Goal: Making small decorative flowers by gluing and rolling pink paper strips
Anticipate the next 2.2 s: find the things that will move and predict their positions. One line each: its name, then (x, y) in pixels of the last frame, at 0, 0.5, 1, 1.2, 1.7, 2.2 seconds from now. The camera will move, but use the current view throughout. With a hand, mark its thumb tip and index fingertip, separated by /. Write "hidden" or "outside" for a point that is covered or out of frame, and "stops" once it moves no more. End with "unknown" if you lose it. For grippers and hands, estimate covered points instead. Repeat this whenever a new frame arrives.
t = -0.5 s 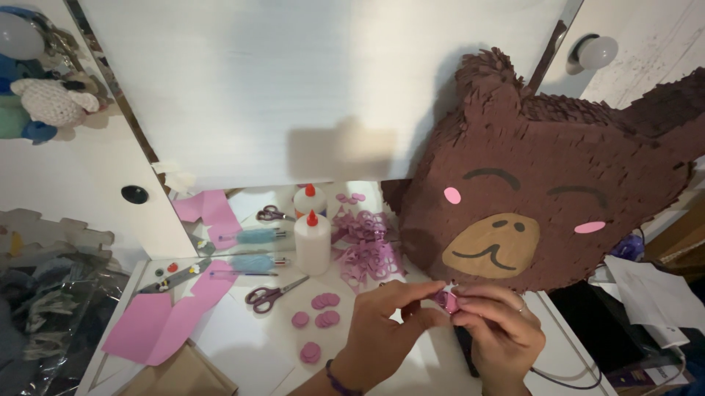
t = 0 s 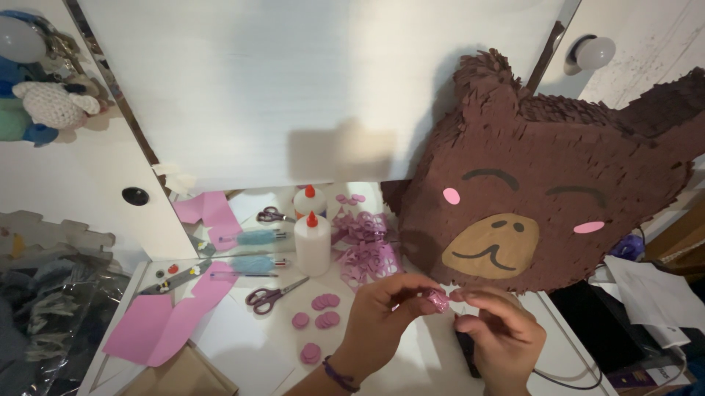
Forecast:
left hand: (436, 302)/(440, 291) (424, 293)/(433, 275) (422, 297)/(430, 282) (420, 292)/(428, 280) (428, 297)/(431, 285) (428, 293)/(428, 281)
right hand: (456, 315)/(466, 301) (467, 306)/(466, 306) (470, 304)/(470, 298) (437, 310)/(453, 285) (430, 303)/(441, 283) (431, 296)/(436, 280)

